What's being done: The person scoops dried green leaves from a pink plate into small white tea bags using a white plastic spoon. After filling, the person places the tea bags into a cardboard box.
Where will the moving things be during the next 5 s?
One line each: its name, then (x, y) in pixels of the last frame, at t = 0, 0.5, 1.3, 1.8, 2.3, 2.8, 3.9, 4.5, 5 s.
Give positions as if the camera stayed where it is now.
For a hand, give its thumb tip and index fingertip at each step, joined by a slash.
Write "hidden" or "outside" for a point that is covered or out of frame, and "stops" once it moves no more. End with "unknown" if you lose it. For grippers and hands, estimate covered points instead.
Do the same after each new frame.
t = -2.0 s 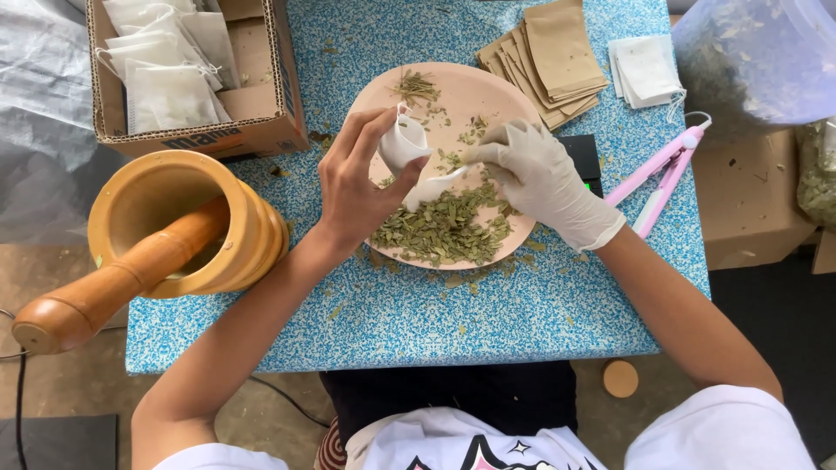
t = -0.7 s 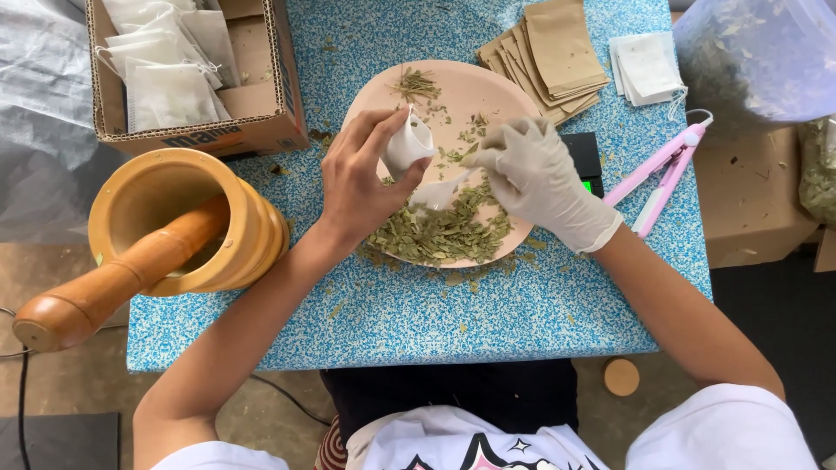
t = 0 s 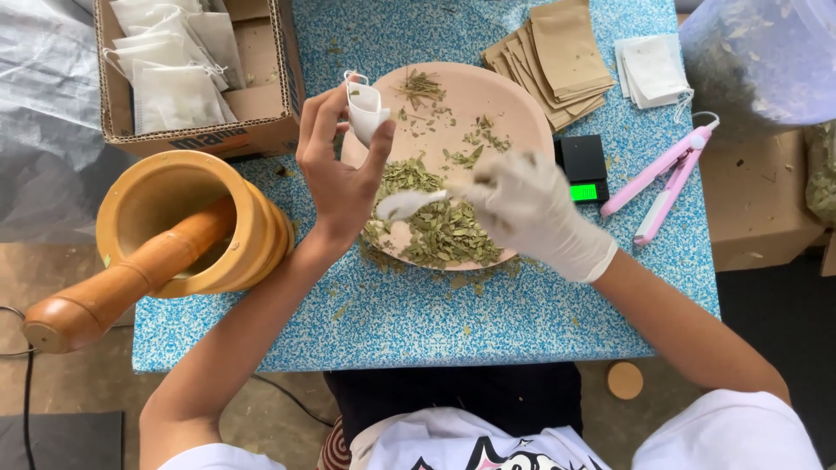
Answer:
white plastic spoon: (440, 196) (444, 123) (455, 178) (513, 113) (490, 138) (458, 150) (465, 131) (444, 170) hidden
small white tea bag: (367, 114) (370, 115) (406, 140) (417, 151) (420, 159) (411, 154) (389, 143) (415, 160) (436, 163)
left hand: (388, 118)/(360, 85) (391, 121)/(364, 86) (425, 150)/(402, 108) (433, 167)/(419, 123) (431, 175)/(424, 133) (424, 160)/(414, 128) (368, 115)/(392, 122) (443, 164)/(429, 164) (457, 182)/(434, 132)
right hand: (470, 182)/(437, 171) (475, 115)/(452, 113) (487, 155)/(460, 165) (551, 95)/(526, 103) (524, 123)/(539, 133) (470, 165)/(502, 168) (491, 128)/(480, 121) (464, 166)/(455, 152) (467, 159)/(470, 154)

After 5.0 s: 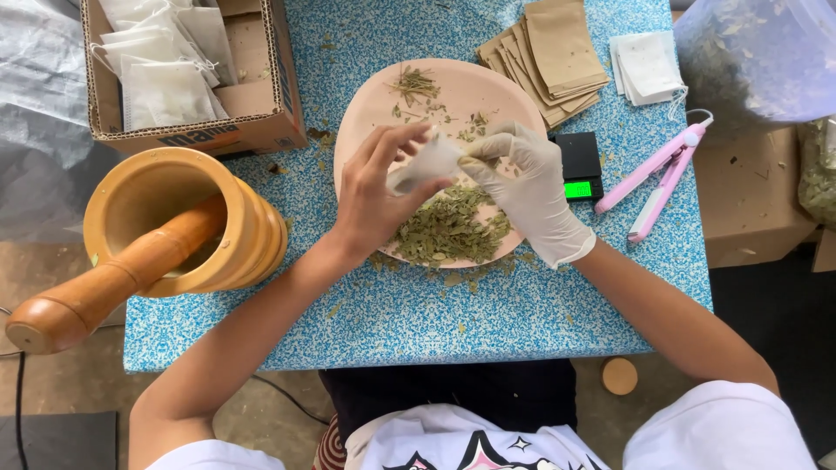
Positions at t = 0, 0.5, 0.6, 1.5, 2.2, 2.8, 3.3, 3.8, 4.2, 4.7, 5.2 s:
white plastic spoon: hidden hidden hidden (462, 136) (463, 138) (494, 139) (461, 161) (528, 107) (489, 147) (463, 162) (472, 159)
small white tea bag: (430, 162) (441, 157) (440, 155) (374, 112) (366, 107) (371, 110) (375, 114) (413, 145) (421, 154) (421, 158) (376, 125)
left hand: (451, 181)/(428, 131) (451, 172)/(441, 133) (445, 169)/(439, 132) (392, 124)/(357, 81) (384, 120)/(350, 78) (385, 122)/(358, 81) (391, 123)/(366, 82) (432, 160)/(404, 103) (430, 169)/(426, 119) (424, 167)/(430, 128) (397, 132)/(372, 93)
right hand: (461, 158)/(464, 153) (458, 157)/(467, 153) (457, 158)/(464, 151) (490, 129)/(485, 119) (495, 124)/(482, 117) (516, 120)/(505, 120) (488, 137)/(477, 143) (582, 84)/(568, 92) (534, 150)/(517, 147) (498, 174)/(488, 165) (504, 128)/(493, 133)

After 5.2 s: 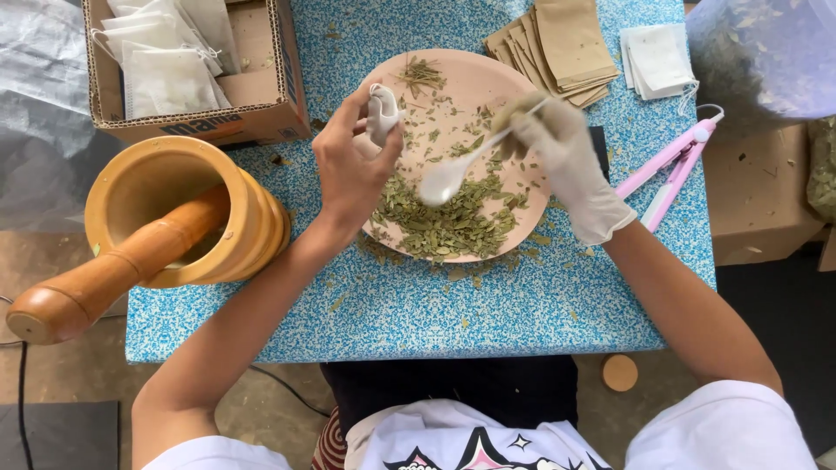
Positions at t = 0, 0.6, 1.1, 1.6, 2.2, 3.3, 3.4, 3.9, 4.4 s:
white plastic spoon: (478, 153) (502, 109) (469, 157) (500, 130) (485, 132) (548, 101) (554, 85) (488, 143) (488, 143)
small white tea bag: (381, 116) (395, 121) (400, 125) (406, 130) (409, 148) (444, 155) (439, 129) (506, 121) (610, 115)
left hand: (402, 123)/(378, 84) (411, 133)/(396, 82) (413, 140)/(397, 96) (415, 146)/(405, 107) (430, 156)/(415, 111) (428, 130)/(428, 114) (419, 116)/(413, 96) (477, 99)/(457, 67) (595, 74)/(578, 43)
right hand: (512, 121)/(500, 126) (533, 92)/(525, 94) (498, 131)/(484, 139) (542, 89)/(521, 107) (527, 132)/(511, 130) (614, 96)/(580, 87) (610, 91)/(587, 75) (526, 134)/(525, 126) (636, 109)/(644, 95)

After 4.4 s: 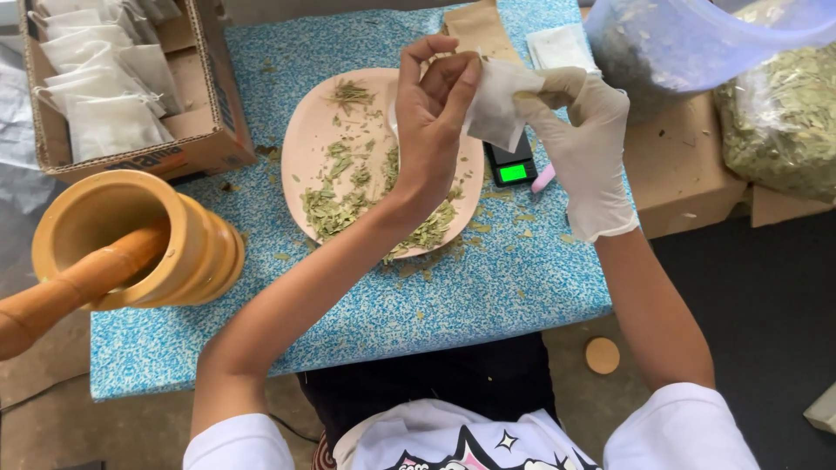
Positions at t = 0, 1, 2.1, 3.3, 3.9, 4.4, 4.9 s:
small white tea bag: (498, 103) (520, 123) (527, 123) (527, 121) (484, 132) (325, 118) (113, 88)
left hand: (473, 69)/(456, 46) (505, 102)/(510, 96) (485, 120)/(491, 137) (491, 98)/(519, 98) (477, 136)/(459, 118) (289, 104)/(296, 116) (92, 95)/(93, 98)
right hand: (521, 96)/(525, 83) (557, 110)/(561, 104) (589, 141)/(571, 152) (549, 110)/(568, 82) (510, 113)/(516, 108) (330, 88)/(336, 82) (120, 72)/(107, 67)

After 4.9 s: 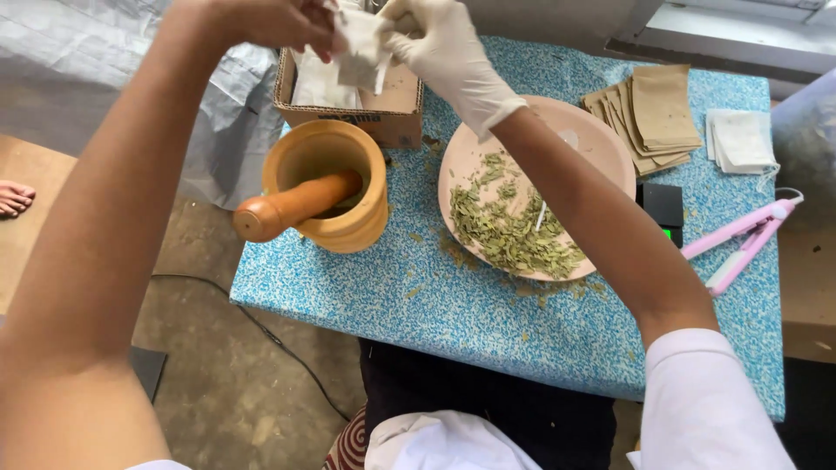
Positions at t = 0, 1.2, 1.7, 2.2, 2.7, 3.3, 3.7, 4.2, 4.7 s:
small white tea bag: (361, 50) (325, 79) (326, 83) (326, 80) (327, 74) (325, 76) (330, 75) (329, 75) (335, 78)
left hand: (337, 51)/(332, 53) (299, 79)/(310, 65) (294, 87)/(308, 79) (295, 86)/(311, 79) (308, 85)/(312, 45) (315, 99)/(316, 64) (318, 104)/(314, 66) (321, 107)/(318, 38) (317, 94)/(319, 57)
right hand: (380, 39)/(376, 33) (357, 94)/(343, 84) (360, 51)/(346, 43) (334, 108)/(350, 90) (342, 79)/(337, 57) (327, 91)/(336, 57) (341, 73)/(330, 48) (349, 57)/(332, 48) (349, 36)/(363, 50)

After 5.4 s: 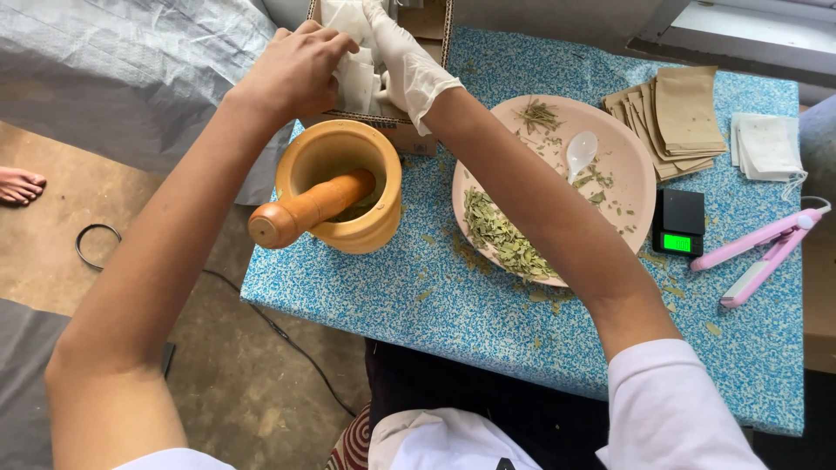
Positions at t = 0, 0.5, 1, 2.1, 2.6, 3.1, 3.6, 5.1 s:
small white tea bag: (355, 82) (504, 90) stops
small white tea bag: hidden hidden hidden (788, 142) (781, 150) (782, 155) outside (616, 207)
left hand: (321, 80)/(355, 49) (277, 3)/(256, 37) (612, 292)/(587, 283) (730, 148)/(763, 140) (729, 147)/(762, 147) (727, 157)/(749, 157) (728, 158)/(772, 141) (612, 199)/(610, 204)
right hand: outside/(359, 21) (419, 24)/(393, 31) (662, 255)/(654, 245) (774, 190)/(776, 185) (788, 188)/(816, 148) (795, 185)/(801, 178) outside (633, 199)/(637, 186)

